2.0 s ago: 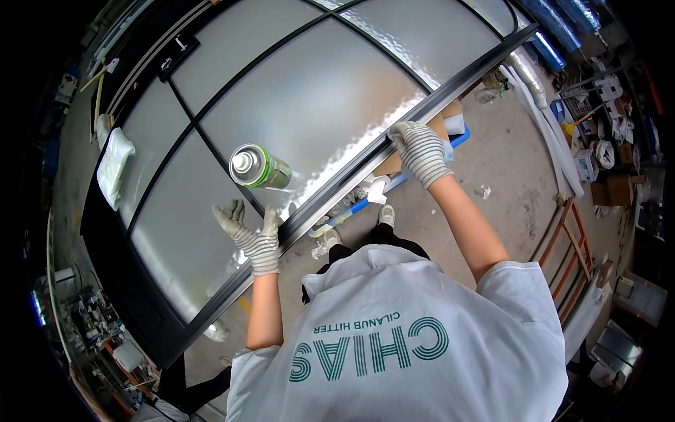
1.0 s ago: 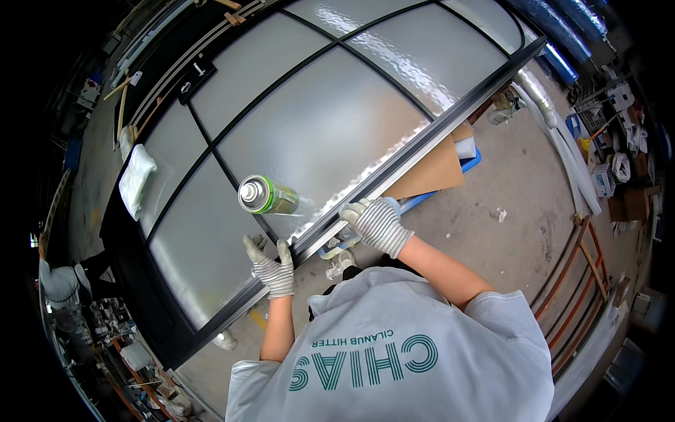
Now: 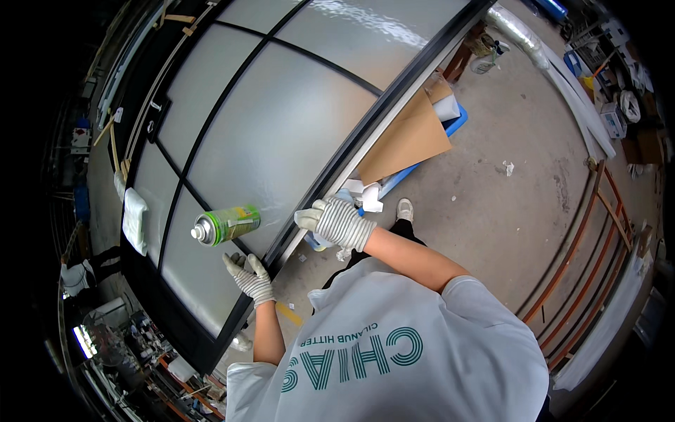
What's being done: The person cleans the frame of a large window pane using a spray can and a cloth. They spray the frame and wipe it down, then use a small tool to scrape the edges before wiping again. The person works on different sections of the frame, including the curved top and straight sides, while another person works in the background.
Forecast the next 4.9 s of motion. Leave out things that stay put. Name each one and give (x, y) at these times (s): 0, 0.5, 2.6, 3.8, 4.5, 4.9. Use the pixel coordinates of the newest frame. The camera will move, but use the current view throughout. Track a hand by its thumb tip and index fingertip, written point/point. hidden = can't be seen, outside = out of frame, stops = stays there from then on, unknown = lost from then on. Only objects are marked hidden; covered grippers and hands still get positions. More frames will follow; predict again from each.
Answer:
light blue cloth: (344, 199) (388, 136) (320, 232) (292, 251) (282, 272) (268, 286)
left hand: (252, 256)/(224, 255) (243, 263)/(220, 257) (281, 357)/(274, 348) (288, 335)/(280, 328) (265, 359)/(262, 351) (256, 350)/(252, 342)
right hand: (319, 220)/(310, 215) (387, 112)/(383, 106) (291, 254)/(283, 254) (273, 281)/(265, 280) (264, 293)/(256, 293) (253, 304)/(249, 303)

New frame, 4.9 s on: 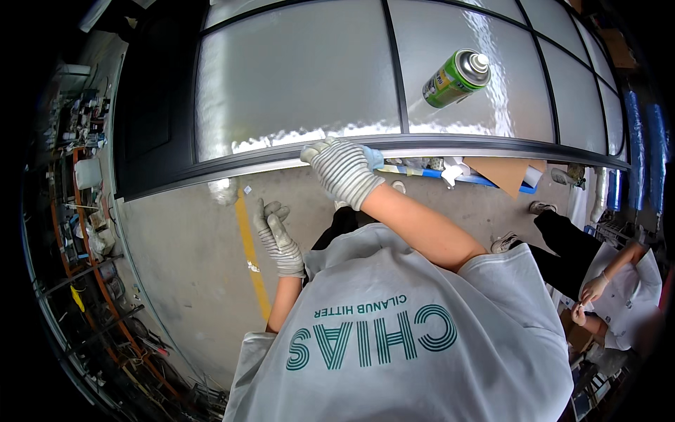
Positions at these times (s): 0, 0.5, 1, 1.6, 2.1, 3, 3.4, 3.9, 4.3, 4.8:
light blue cloth: (371, 158) (340, 160) (527, 173) (507, 195) (505, 182) (536, 207) (511, 209) (485, 223) (329, 150) (338, 145)
small metal scraper blade: hidden hidden hidden hidden hidden (571, 186) (556, 183) (514, 175) (503, 164) (499, 160)
left hand: (270, 216)/(261, 201) (260, 207)/(251, 192) (305, 181)/(293, 163) (474, 183)/(457, 145) (516, 177)/(502, 159) (544, 203)/(534, 195) (517, 207)/(513, 204) (493, 231)/(494, 206) (315, 139)/(310, 121) (336, 132)/(312, 120)
right hand: (326, 161)/(318, 156) (287, 168)/(287, 164) (540, 151)/(538, 146) (522, 157)/(505, 144) (554, 177)/(547, 172) (572, 186)/(566, 186) (509, 228)/(505, 232) (516, 180)/(506, 175) (505, 171)/(508, 155) (498, 171)/(502, 153)

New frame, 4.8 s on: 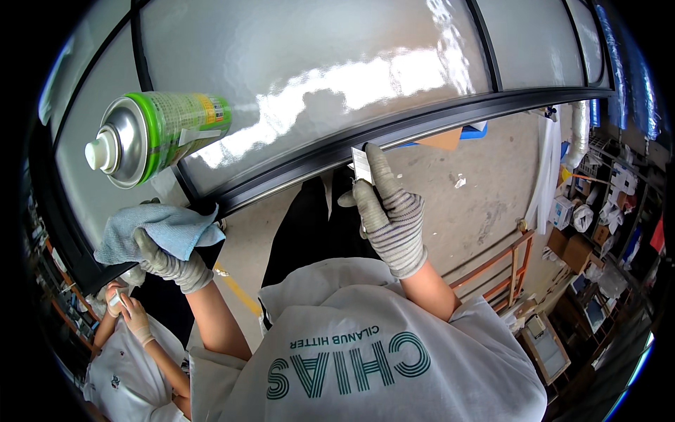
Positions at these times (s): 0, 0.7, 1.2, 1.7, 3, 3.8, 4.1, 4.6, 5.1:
light blue cloth: (158, 232) (158, 232) (158, 230) (158, 230) (157, 228) (168, 303) (186, 308) (173, 309) (162, 312)
small metal scraper blade: (362, 167) (349, 171) (352, 168) (349, 170) (346, 176) (263, 232) (238, 246) (194, 259) (172, 245)
left hand: (144, 230)/(128, 222) (141, 231)/(129, 220) (142, 230)/(135, 217) (138, 230)/(133, 214) (142, 227)/(136, 216) (155, 315)/(147, 293) (168, 320)/(170, 294) (161, 318)/(157, 291) (155, 317)/(152, 276)
right hand: (360, 190)/(369, 148) (353, 190)/(357, 152) (357, 191)/(356, 154) (355, 192)/(354, 156) (354, 194)/(354, 158) (279, 253)/(270, 227) (259, 261)/(244, 236) (212, 267)/(190, 250) (187, 254)/(173, 243)

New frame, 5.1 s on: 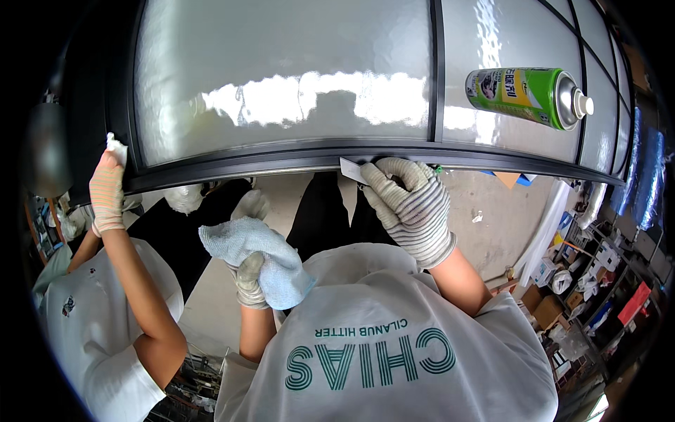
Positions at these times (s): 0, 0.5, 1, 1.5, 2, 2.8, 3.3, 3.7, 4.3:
light blue cloth: (262, 256) (272, 253) (279, 243) (328, 233) (343, 210) (375, 214) (343, 213) (335, 213) (356, 201)
small metal scraper blade: (353, 171) (359, 169) (369, 165) (405, 168) (365, 170) (376, 168) (331, 166) (322, 167) (370, 172)
left hand: (258, 262)/(249, 203) (268, 252)/(264, 205) (283, 244)/(280, 211) (333, 225)/(317, 191) (356, 211)/(330, 179) (387, 241)/(366, 198) (357, 228)/(332, 193) (349, 222)/(321, 188) (339, 184)/(342, 190)
right hand: (371, 189)/(367, 169) (385, 184)/(376, 168) (396, 180)/(387, 163) (425, 189)/(424, 166) (388, 187)/(382, 168) (392, 188)/(388, 169) (354, 182)/(350, 160) (353, 184)/(347, 162) (390, 194)/(389, 167)

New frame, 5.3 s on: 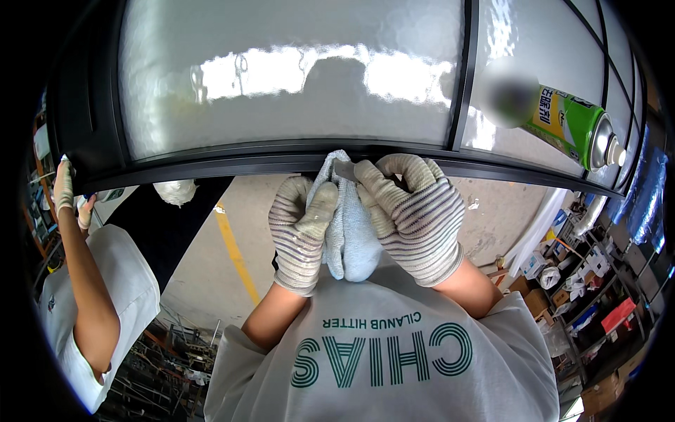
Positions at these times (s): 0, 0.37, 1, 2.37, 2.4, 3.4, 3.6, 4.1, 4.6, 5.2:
light blue cloth: (347, 219) (354, 224) (391, 230) (335, 223) (339, 225) (240, 222) (208, 217) (272, 234) (480, 189) (563, 196)
small metal scraper blade: (344, 169) (353, 176) (398, 177) (332, 176) (335, 176) (216, 176) (169, 177) (367, 226) (509, 251) (556, 246)
left hand: (337, 187)/(321, 208) (342, 189)/(335, 202) (379, 192)/(368, 210) (314, 180)/(318, 193) (316, 180)/(319, 193) (202, 183)/(218, 170) (170, 182)/(182, 162) (267, 224)/(239, 178) (496, 157)/(507, 140) (579, 178)/(581, 170)
right hand: (372, 192)/(369, 169) (376, 197)/(376, 173) (416, 197)/(415, 173) (353, 193)/(350, 172) (354, 194)/(351, 175) (237, 187)/(232, 169) (186, 183)/(185, 166) (383, 247)/(386, 228) (508, 262)/(513, 254) (555, 256)/(557, 251)

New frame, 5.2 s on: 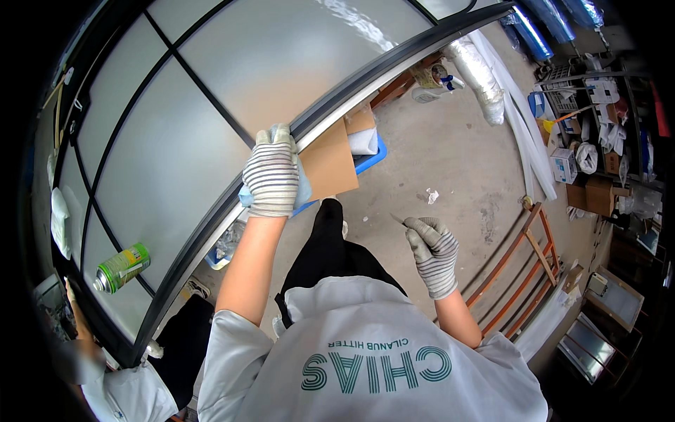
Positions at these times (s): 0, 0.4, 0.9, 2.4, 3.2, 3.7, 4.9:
light blue cloth: (298, 185) (319, 122) (407, 62) (344, 171) (257, 244) (332, 183) (250, 255)
small metal scraper blade: (399, 219) (447, 157) (495, 85) (306, 137) (220, 225) (295, 147) (216, 231)
left hand: (289, 140)/(285, 129) (369, 84)/(365, 73) (442, 48)/(440, 30) (330, 153)/(314, 154) (223, 231)/(227, 225) (303, 158)/(310, 155) (215, 242)/(222, 231)
right hand: (412, 232)/(410, 222) (458, 172)/(457, 163) (505, 91)/(502, 85) (325, 132)/(313, 126) (233, 219)/(224, 213) (311, 146)/(300, 136) (225, 231)/(217, 223)

